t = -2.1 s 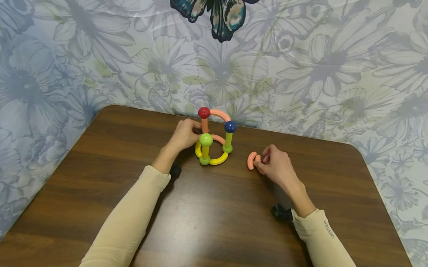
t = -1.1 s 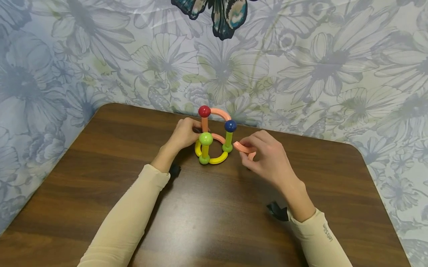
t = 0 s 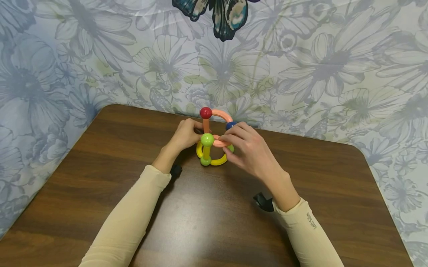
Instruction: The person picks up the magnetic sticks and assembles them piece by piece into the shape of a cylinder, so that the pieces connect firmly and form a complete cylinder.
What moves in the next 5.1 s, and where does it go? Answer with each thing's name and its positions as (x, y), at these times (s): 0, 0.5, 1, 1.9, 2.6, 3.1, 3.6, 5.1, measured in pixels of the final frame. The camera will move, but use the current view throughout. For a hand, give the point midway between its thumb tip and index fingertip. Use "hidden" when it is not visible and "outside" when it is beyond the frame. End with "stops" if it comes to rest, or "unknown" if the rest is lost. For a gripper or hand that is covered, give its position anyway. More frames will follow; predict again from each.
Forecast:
colorful magnetic stick-and-ball structure: (215, 137) (215, 138) (217, 138) (217, 136) (217, 135) (218, 133) (220, 131) (222, 130)
pink curved magnetic stick: (222, 144) (220, 142) (225, 141) (229, 133) (232, 131) (235, 126) (237, 119) (234, 112)
left hand: (203, 134) (203, 135) (204, 135) (203, 134) (203, 134) (203, 135) (203, 136) (204, 144)
right hand: (216, 145) (216, 143) (220, 141) (226, 133) (203, 158) (211, 155) (219, 151) (227, 145)

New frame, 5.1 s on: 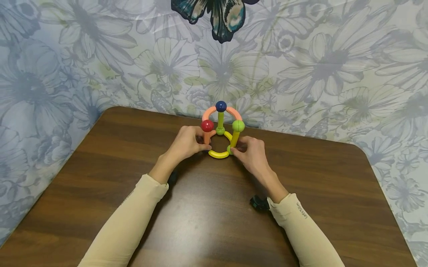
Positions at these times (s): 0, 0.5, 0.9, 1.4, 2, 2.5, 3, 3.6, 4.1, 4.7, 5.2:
pink curved magnetic stick: (251, 162) (251, 162) (251, 162) (253, 158) (253, 149) (241, 139) (231, 137) (231, 135) (233, 132) (231, 132) (231, 136)
right hand: (227, 146) (231, 142) (238, 142) (247, 156) (246, 150) (235, 140) (227, 137) (226, 134) (236, 126) (230, 141) (231, 148)

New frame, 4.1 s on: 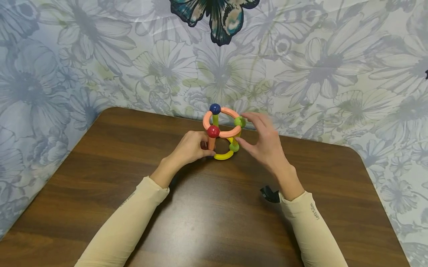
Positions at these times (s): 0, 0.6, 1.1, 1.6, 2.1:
colorful magnetic stick-and-ball structure: (223, 131) (224, 131) (226, 134) (226, 133) (235, 132)
pink curved magnetic stick: (229, 111) (232, 113) (239, 117) (241, 118) (249, 117)
left hand: (208, 152) (207, 151) (207, 149) (209, 147) (217, 145)
right hand: (233, 127) (227, 142) (229, 149) (228, 150) (236, 147)

